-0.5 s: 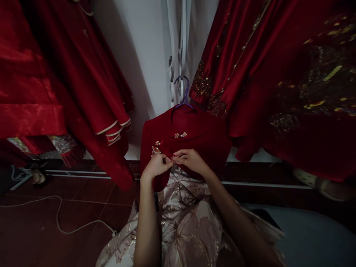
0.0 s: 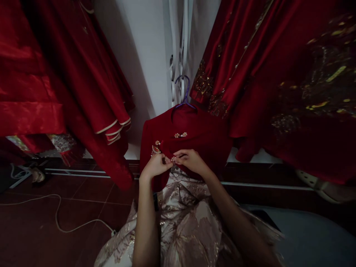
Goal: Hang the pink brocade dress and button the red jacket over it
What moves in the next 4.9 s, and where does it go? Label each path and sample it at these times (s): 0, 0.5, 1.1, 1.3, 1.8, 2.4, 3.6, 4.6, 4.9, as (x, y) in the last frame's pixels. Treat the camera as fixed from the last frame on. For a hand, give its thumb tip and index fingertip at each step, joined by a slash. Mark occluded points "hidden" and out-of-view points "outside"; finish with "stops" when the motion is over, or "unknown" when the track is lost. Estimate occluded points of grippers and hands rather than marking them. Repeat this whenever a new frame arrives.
left hand: (173, 164)/(170, 166) (172, 162)/(171, 164) (171, 165)/(171, 166) (173, 164)/(171, 168) (171, 164)/(171, 169) (169, 158)/(165, 161) (159, 144)/(161, 145) (164, 148)/(161, 149) (168, 143)/(165, 141)
right hand: (175, 160)/(173, 156) (174, 161)/(172, 158) (175, 162)/(172, 157) (175, 163)/(172, 158) (175, 163)/(171, 159) (182, 153)/(179, 151) (211, 134)/(205, 159) (220, 133)/(187, 131) (222, 131)/(190, 130)

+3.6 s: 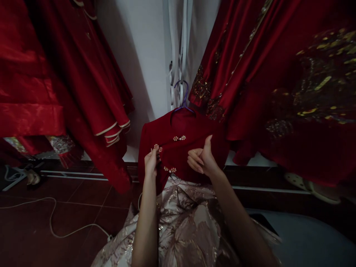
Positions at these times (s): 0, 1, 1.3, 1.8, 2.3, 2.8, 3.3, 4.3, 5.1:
red jacket with jeweled clasps: (184, 145) (183, 146) (183, 145) (184, 146) (184, 146) (184, 147) (189, 157) (191, 161) (191, 159)
left hand: (158, 147)/(160, 148) (162, 151)/(159, 152) (166, 146)/(164, 144) (180, 142)/(181, 140) (183, 140)/(183, 139) (178, 134)/(176, 133) (150, 126)/(152, 111) (173, 168)/(169, 168) (174, 163)/(169, 159)
right hand: (209, 138)/(203, 162) (217, 136)/(186, 134) (219, 135)/(188, 133) (217, 135)/(189, 133) (212, 135)/(189, 134) (209, 133)/(193, 133) (187, 128)/(202, 129) (186, 134)/(198, 126) (185, 132)/(200, 127)

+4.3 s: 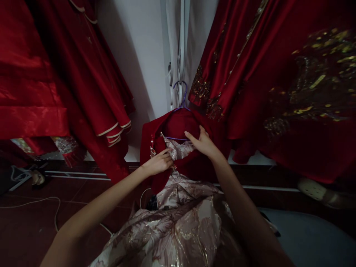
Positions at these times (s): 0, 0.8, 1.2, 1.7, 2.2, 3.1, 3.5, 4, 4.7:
red jacket with jeweled clasps: (190, 159) (191, 157) (184, 125) (185, 126) (141, 164) (153, 165) stops
pink brocade dress: (182, 220) (182, 220) (182, 220) (182, 220) (186, 211) (185, 208) (186, 208) (186, 208) (184, 210)
left hand: (173, 166)/(170, 166) (174, 162)/(170, 158) (161, 131)/(159, 115) (148, 126)/(149, 121) (144, 151)/(143, 150) (143, 130)/(143, 137) (171, 157)/(166, 158) (193, 160)/(190, 156) (188, 165)/(184, 161)
right hand: (186, 133)/(198, 125) (184, 131)/(200, 126) (190, 135)/(202, 127) (216, 125)/(220, 132) (222, 128)/(218, 132) (227, 127)/(225, 126) (214, 147)/(213, 148) (230, 133)/(229, 132) (242, 133)/(241, 132)

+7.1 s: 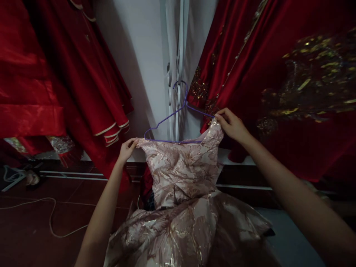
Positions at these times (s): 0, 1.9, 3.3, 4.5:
red jacket with jeweled clasps: (147, 181) (140, 171) (150, 146) (157, 143)
left hand: (138, 142)/(139, 141) (143, 156)/(138, 153) (170, 120)/(169, 121) (162, 127)/(162, 124)
right hand: (215, 117)/(215, 118) (209, 119)/(211, 122) (189, 124)/(190, 133) (225, 130)/(222, 126)

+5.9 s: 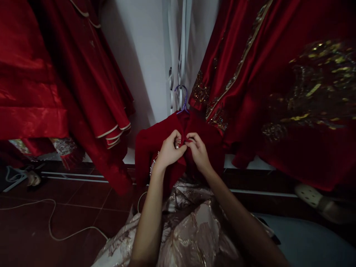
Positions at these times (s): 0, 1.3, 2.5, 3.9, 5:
red jacket with jeweled clasps: (182, 142) (182, 144) (182, 142) (183, 149) (182, 151)
left hand: (183, 146)/(180, 143) (175, 152)/(176, 149) (180, 153)/(182, 151) (176, 175)/(176, 161) (173, 170)/(175, 167)
right hand: (187, 143)/(187, 139) (183, 151)/(183, 147) (183, 152)/(181, 143) (198, 156)/(198, 157) (177, 170)/(181, 166)

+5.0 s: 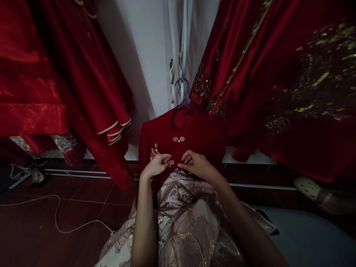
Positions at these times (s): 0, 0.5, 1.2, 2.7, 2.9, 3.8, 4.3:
left hand: (175, 165)/(176, 162) (175, 165)/(173, 162) (176, 162)/(174, 158) (160, 153)/(159, 149) (160, 153)/(159, 150) (174, 155)/(171, 152) (189, 169)/(186, 167)
right hand: (179, 165)/(183, 161) (173, 167)/(176, 158) (176, 162)/(176, 159) (164, 149)/(164, 149) (164, 149)/(164, 148) (192, 173)/(190, 172) (188, 156)/(183, 148)

